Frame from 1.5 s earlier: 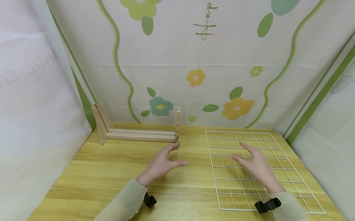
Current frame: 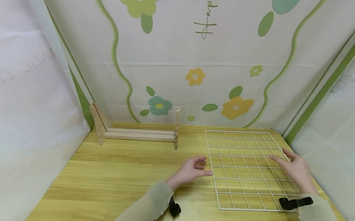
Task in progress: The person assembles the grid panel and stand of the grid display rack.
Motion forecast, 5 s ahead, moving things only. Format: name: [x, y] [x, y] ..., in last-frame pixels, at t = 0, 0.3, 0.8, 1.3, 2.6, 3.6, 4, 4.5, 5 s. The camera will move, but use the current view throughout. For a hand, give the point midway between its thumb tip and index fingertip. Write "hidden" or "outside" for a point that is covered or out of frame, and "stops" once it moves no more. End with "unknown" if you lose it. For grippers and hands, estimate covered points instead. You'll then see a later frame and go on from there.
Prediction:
white wire grid panel: [251, 164] [251, 164] [251, 164] [251, 164] [246, 162] [242, 156] [242, 153] [242, 150] [242, 146]
left hand: [210, 167] [212, 168] [214, 169] [214, 168] [206, 160] [201, 155] [200, 153] [199, 149] [197, 146]
right hand: [281, 152] [284, 155] [285, 159] [287, 159] [285, 159] [287, 159] [286, 157] [286, 152] [289, 148]

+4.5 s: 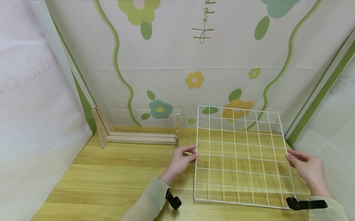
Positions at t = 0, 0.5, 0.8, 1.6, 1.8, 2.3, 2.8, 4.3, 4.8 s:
white wire grid panel: [242, 152] [241, 148] [241, 145] [243, 140] stops
left hand: [199, 152] [197, 148] [196, 146] [194, 143] [194, 142] [194, 145] stops
right hand: [287, 154] [289, 149] [292, 147] [296, 142] [297, 142] [298, 142] [305, 136] [269, 130] [260, 126]

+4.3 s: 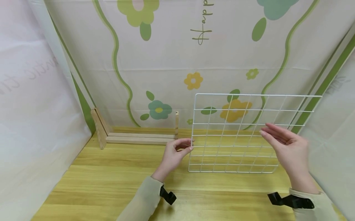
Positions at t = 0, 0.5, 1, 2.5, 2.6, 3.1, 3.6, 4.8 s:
white wire grid panel: [243, 139] [243, 140] [244, 141] [249, 151] stops
left hand: [193, 146] [194, 146] [194, 147] [158, 140] [151, 138] [121, 128] [102, 124] [93, 122]
right hand: [267, 130] [258, 126] [257, 126] [264, 136] [264, 137] [264, 139] stops

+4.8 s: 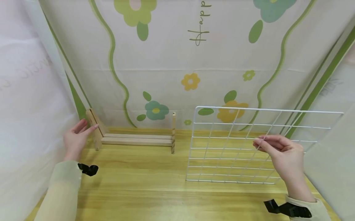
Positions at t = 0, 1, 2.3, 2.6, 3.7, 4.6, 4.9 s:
wooden rack stand: [137, 139] [152, 144] [152, 144] [152, 144] [157, 145] [169, 149] [174, 151]
left hand: [88, 123] [101, 129] [102, 123] [102, 124] [106, 127] [121, 128] [127, 129]

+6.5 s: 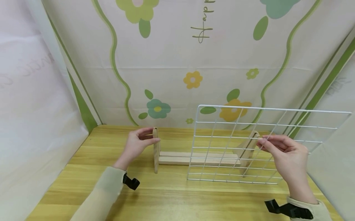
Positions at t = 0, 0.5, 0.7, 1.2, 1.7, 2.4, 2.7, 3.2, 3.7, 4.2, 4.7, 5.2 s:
white wire grid panel: [248, 154] [248, 153] [248, 153] [247, 151] [246, 148] [230, 146] [227, 147] [222, 144] [222, 134] [221, 123] [222, 114] [220, 106]
right hand: [265, 141] [264, 140] [264, 139] [262, 136] [259, 133] [243, 130] [239, 130] [232, 127] [231, 115] [228, 101] [229, 90] [228, 80]

